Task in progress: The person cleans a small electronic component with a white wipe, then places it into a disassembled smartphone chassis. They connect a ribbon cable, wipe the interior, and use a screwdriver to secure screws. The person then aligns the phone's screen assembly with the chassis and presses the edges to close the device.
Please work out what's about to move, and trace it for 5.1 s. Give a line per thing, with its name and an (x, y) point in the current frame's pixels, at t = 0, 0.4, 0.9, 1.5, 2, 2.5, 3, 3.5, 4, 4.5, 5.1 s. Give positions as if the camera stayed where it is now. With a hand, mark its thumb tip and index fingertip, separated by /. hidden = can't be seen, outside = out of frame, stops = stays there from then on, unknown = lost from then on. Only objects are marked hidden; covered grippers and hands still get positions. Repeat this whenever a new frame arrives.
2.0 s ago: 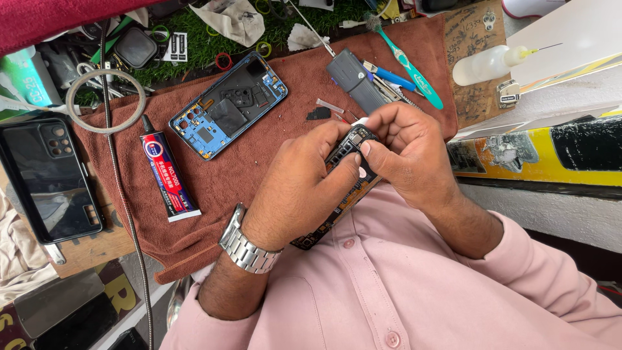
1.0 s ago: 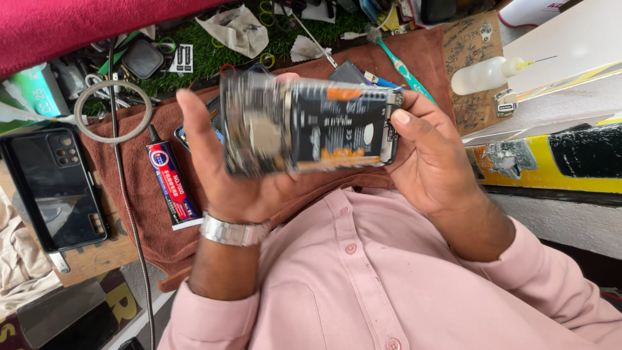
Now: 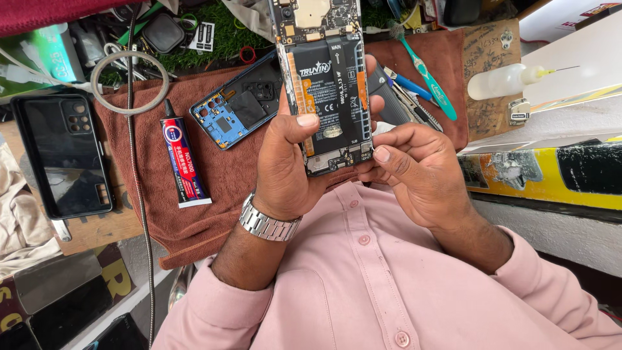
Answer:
opened smartphone chassis with battery: (325, 80) (330, 82) (331, 84) (334, 87) (340, 88) (326, 83) (339, 87) (334, 84) (388, 117) (392, 123) (390, 124)
left hand: (314, 116)/(335, 50) (310, 113)/(339, 60) (308, 110)/(335, 59) (313, 111)/(335, 62) (325, 119)/(340, 62) (322, 121)/(327, 57) (339, 136)/(344, 65) (343, 135)/(337, 68) (391, 148)/(387, 102) (392, 152)/(385, 97) (392, 152)/(387, 103)
right hand: (385, 150)/(377, 142) (386, 150)/(381, 146) (380, 155)/(377, 149) (370, 163)/(371, 153) (371, 162)/(379, 156) (389, 153)/(376, 144) (380, 155)/(373, 149) (391, 149)/(377, 141) (431, 114)/(407, 86) (423, 111)/(403, 90) (439, 112)/(406, 98)

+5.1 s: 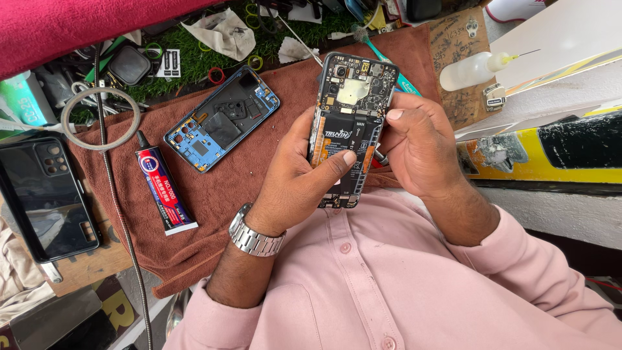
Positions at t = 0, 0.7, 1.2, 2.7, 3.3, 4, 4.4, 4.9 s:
opened smartphone chassis with battery: (351, 129) (188, 110) outside (122, 126) (213, 117) (237, 111) (221, 114) (222, 125)
small black speaker module: hidden (295, 128) hidden hidden (297, 147) (323, 167) (310, 182) (316, 172)
left hand: (354, 156)/(345, 109) (184, 135)/(170, 76) outside (26, 150)/(115, 106) (156, 119)/(238, 96) (199, 120)/(263, 92) (180, 140)/(234, 78) (205, 149)/(230, 83)
right hand: (396, 112)/(365, 101) (380, 110)/(359, 96) (282, 154)/(274, 138) (280, 144)/(277, 128) (337, 130)/(331, 107) (350, 165)/(348, 140) (343, 174)/(338, 152) (359, 174)/(353, 157)

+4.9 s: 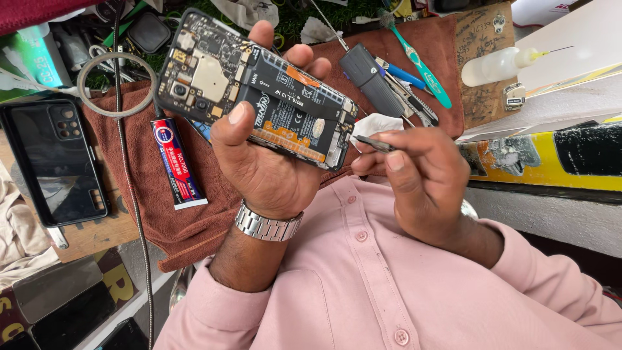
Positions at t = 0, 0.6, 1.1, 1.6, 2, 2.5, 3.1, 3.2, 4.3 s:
opened smartphone chassis with battery: (259, 92) (265, 94) (275, 92) (277, 92) (275, 90) (283, 93) (352, 169) (353, 169) (357, 161)
small black speaker module: (373, 144) (346, 152) (345, 154) (345, 155) (346, 155) (366, 138) (395, 137) (396, 135) (390, 137)
left hand: (242, 115)/(268, 49) (259, 122)/(277, 46) (287, 127)/(288, 39) (293, 128)/(294, 39) (281, 122)/(292, 48) (290, 116)/(290, 26) (364, 132)/(368, 134) (366, 129)/(368, 137) (377, 133)/(355, 137)
right hand: (392, 158)/(387, 140) (343, 173)/(352, 155) (344, 175)/(353, 145) (343, 174)/(350, 146) (350, 174)/(354, 148) (371, 144)/(352, 128) (394, 152)/(388, 123) (395, 152)/(389, 120) (410, 140)/(394, 134)

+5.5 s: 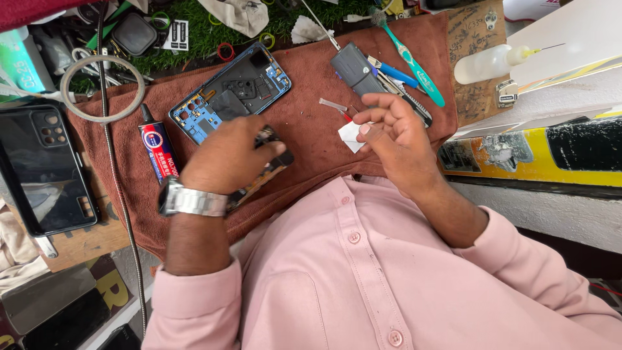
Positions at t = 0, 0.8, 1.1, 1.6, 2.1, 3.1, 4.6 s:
opened smartphone chassis with battery: (248, 170) (259, 162) stops
small black speaker module: (281, 153) (300, 145) stops
white wipe: (352, 136) (352, 136) (352, 136) (352, 136) (370, 127) (351, 110) (351, 110)
silver precision screwdriver: hidden hidden hidden (390, 147) (403, 133) (381, 131) (317, 141)
left hand: (282, 148)/(266, 141) (213, 98)/(207, 96) (204, 103)/(198, 90) (247, 107)/(243, 101) (301, 120)/(295, 111) (326, 140)/(321, 134) (292, 153)/(299, 144)
right hand: (365, 129)/(362, 101) (365, 119)/(366, 103) (389, 125)/(383, 123) (381, 151)/(389, 144) (397, 133)/(404, 127) (378, 135)/(411, 127) (315, 148)/(322, 141)

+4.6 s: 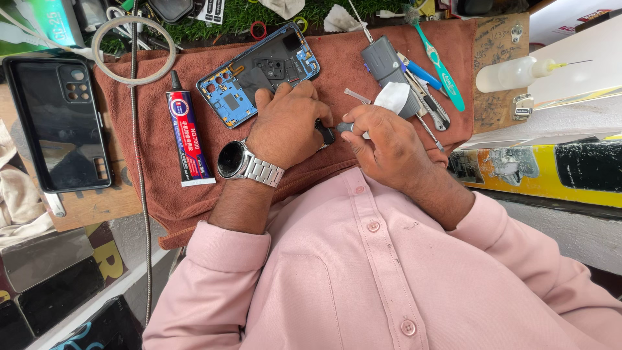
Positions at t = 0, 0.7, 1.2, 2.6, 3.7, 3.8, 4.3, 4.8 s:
blue phone midframe: (258, 75) (258, 75) (258, 75) (258, 75) (264, 75) (263, 75) (264, 72) (358, 88)
silver precision screwdriver: (350, 128) (340, 127) (338, 128) hidden hidden hidden (377, 104) hidden
left hand: (318, 140)/(326, 131) (316, 140)/(324, 130) (307, 119)/(319, 103) (260, 101)/(259, 74) (250, 122)/(234, 49) (249, 123)/(230, 50) (241, 115)/(230, 47) (305, 111)/(344, 44)
right hand: (346, 136)/(356, 129) (339, 136)/(350, 127) (349, 138)/(334, 106) (341, 138)/(327, 101) (330, 133)/(339, 129) (329, 132)/(339, 128) (373, 114)/(384, 111) (414, 87)/(387, 94)

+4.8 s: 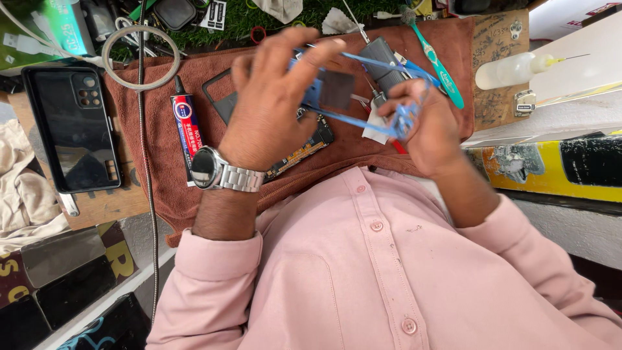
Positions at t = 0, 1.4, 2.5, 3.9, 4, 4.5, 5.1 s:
opened smartphone chassis with battery: (285, 148) (301, 99) (360, 109) (363, 136) (364, 129) (363, 135) (370, 119)
blue phone midframe: (355, 89) (387, 95) (363, 100) (371, 126) (371, 117) (380, 109) (393, 109)
left hand: (303, 113)/(339, 47) (334, 131)/(262, 55) (354, 136)/(366, 43) (345, 145)/(376, 56) (345, 147)/(379, 57) (359, 145)/(378, 54) (370, 134)/(382, 66)
right hand: (412, 86)/(386, 93) (433, 107)/(378, 87) (363, 174)/(378, 104) (370, 180)/(373, 115) (359, 188)/(372, 118) (381, 166)/(384, 112) (390, 152)/(385, 102)

